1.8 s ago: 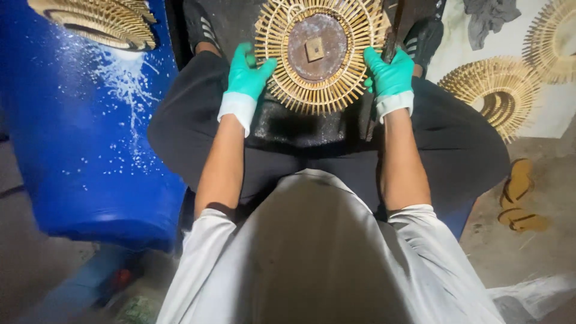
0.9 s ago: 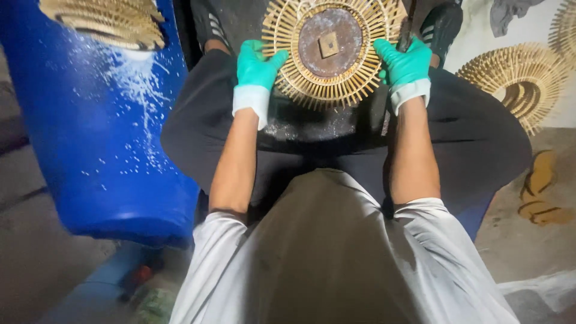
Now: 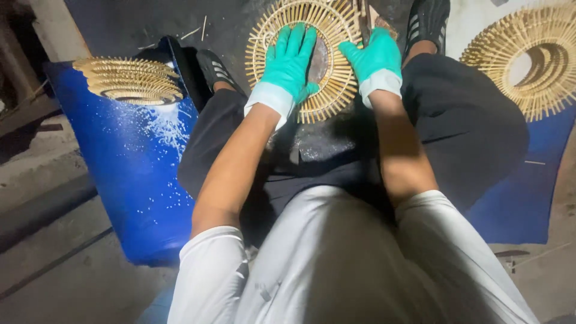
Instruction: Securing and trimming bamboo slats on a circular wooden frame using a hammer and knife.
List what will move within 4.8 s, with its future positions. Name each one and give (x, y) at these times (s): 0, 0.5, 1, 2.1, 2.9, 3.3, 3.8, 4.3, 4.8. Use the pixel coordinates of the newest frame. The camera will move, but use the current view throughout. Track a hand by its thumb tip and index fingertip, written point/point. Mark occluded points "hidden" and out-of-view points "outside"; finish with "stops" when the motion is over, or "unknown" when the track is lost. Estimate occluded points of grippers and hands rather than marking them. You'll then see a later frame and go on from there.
round spoked bamboo frame: (304, 59) (304, 70) (301, 59) (293, 60) (286, 53) (283, 53) (283, 51) (277, 49) (284, 56)
long dark metal knife: (365, 31) (367, 44) (360, 39) (360, 98) (357, 125) (365, 114) (359, 113) (353, 115) (358, 117)
round metal jig with square nut: (315, 61) (315, 72) (312, 62) (299, 59) (292, 51) (289, 52) (285, 49) (284, 49) (290, 55)
left hand: (314, 90)/(311, 28) (312, 98)/(319, 42) (308, 90)/(320, 35) (302, 84)/(290, 34) (294, 79)/(288, 38) (290, 78)/(287, 38) (292, 74)/(271, 29) (291, 78)/(276, 32) (283, 86)/(291, 39)
right hand: (344, 45)/(362, 38) (340, 53)/(349, 35) (341, 52)/(364, 47) (363, 109)/(364, 92) (357, 125)/(348, 110) (365, 118)/(361, 105) stops

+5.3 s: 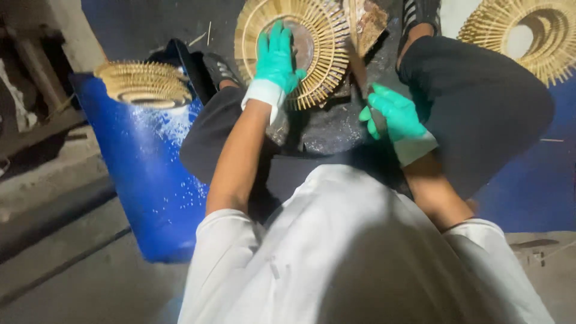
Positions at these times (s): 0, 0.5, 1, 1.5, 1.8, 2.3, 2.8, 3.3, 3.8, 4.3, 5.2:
long dark metal knife: (367, 92) (375, 84) (371, 75) (363, 86) (370, 90) (365, 88) (367, 88) (369, 88) (371, 81) (364, 90) (407, 94)
round metal jig with square nut: (298, 48) (300, 45) (295, 47) (292, 43) (294, 47) (296, 46) (298, 45) (302, 44) (301, 39) (298, 42) (275, 60)
left hand: (302, 71)/(289, 28) (307, 70)/(300, 33) (303, 66)/(299, 33) (305, 65)/(292, 25) (306, 68)/(297, 27) (307, 69)/(297, 28) (308, 68)/(307, 33) (308, 72)/(310, 46) (306, 68)/(296, 29) (308, 69)/(304, 37) (273, 70)/(269, 48)
right hand: (371, 98)/(365, 87) (373, 88)/(369, 75) (371, 86)/(367, 74) (374, 87)/(370, 77) (372, 89)/(366, 78) (375, 86)/(374, 73) (371, 87)/(367, 77) (371, 88)/(365, 81) (373, 89)/(369, 79) (370, 92)/(367, 82) (412, 69)/(413, 55)

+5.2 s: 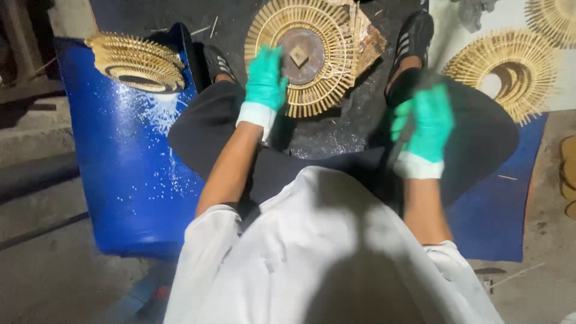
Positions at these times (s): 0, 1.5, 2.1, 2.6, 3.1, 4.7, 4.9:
round spoked bamboo frame: (301, 56) (299, 64) (313, 62) (298, 75) (309, 83) (318, 81) (311, 85)
long dark metal knife: (412, 117) (392, 106) (396, 34) hidden hidden hidden hidden
left hand: (282, 74)/(282, 52) (296, 92)/(284, 50) (275, 80)/(274, 64) (289, 59)/(282, 49) (304, 55)/(302, 51) (283, 101)/(278, 85) (284, 104)/(278, 86)
right hand: (421, 94)/(422, 81) (357, 89)/(356, 86) (376, 50)/(399, 58) (348, 24)/(362, 30) (304, 57)/(316, 56) (396, 23)/(398, 30) (410, 60)/(408, 68)

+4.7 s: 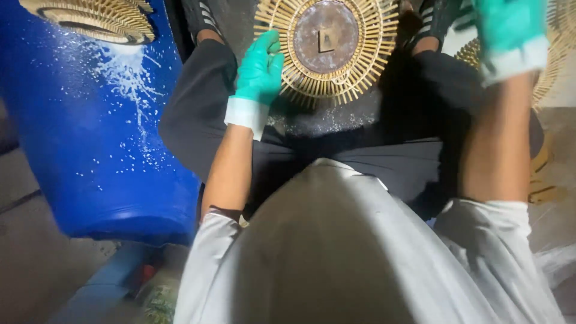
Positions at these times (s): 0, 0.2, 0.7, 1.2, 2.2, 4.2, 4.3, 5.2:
round spoked bamboo frame: (326, 38) (318, 41) (321, 49) (334, 34) (328, 40) (324, 36) (324, 37) (338, 10)
round metal jig with square nut: (327, 40) (327, 40) (323, 51) (336, 34) (327, 41) (328, 34) stops
left hand: (280, 57)/(274, 34) (281, 61)/(276, 36) (298, 18)/outside (298, 18)/outside (305, 10)/outside (303, 2)/outside unknown
right hand: outside (463, 33)/(450, 42) (337, 72)/(350, 79) (373, 55)/(374, 66) (350, 51)/(359, 65) (357, 45)/(356, 57) (357, 44)/(357, 57) (447, 56)/(445, 50)

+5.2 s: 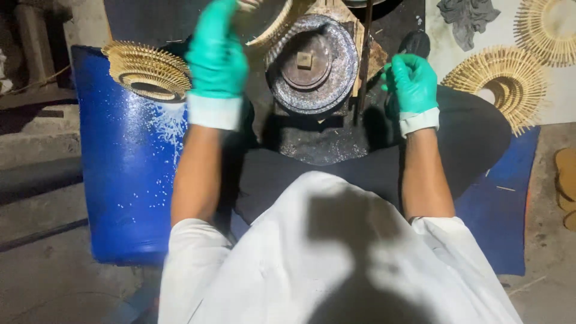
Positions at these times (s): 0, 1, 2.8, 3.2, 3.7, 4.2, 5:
round spoked bamboo frame: (265, 18) (299, 53) (306, 53) (317, 63) (312, 61) (311, 67) (309, 71)
long dark metal knife: (364, 63) (364, 63) (364, 63) (364, 63) (364, 63) (369, 78) (376, 122)
left hand: (239, 26)/(239, 1) (301, 68)/(298, 29) (290, 41)/(298, 31) (262, 53)/(267, 51) (324, 79)/(292, 44) (311, 93)/(299, 48) (323, 89)/(307, 46)
right hand: (394, 61)/(395, 59) (344, 55)/(346, 66) (393, 35)/(378, 33) (379, 47)/(373, 51) (378, 48)/(386, 53) (367, 54)/(381, 53) (380, 116)/(378, 98)

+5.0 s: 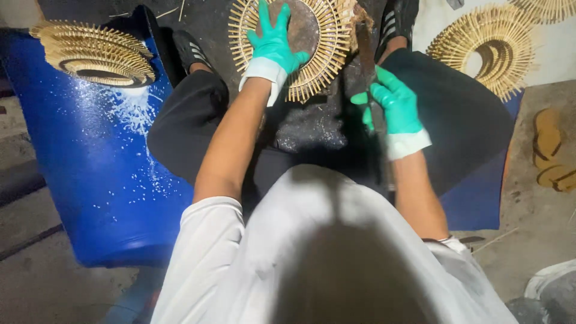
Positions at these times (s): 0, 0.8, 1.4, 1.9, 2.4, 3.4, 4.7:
long dark metal knife: (374, 99) (356, 101) (351, 98) (358, 96) (352, 92) (357, 95) (352, 104)
left hand: (306, 57)/(285, 4) (302, 62)/(284, 6) (304, 62)/(295, 13) (304, 61)/(288, 6) (294, 71)/(295, 16) (297, 69)/(290, 11) (280, 69)/(305, 34)
right hand: (374, 88)/(371, 67) (358, 93)/(350, 78) (354, 90)/(347, 78) (363, 88)/(358, 74) (360, 84)/(354, 72) (362, 85)/(354, 77) (355, 85)/(348, 78)

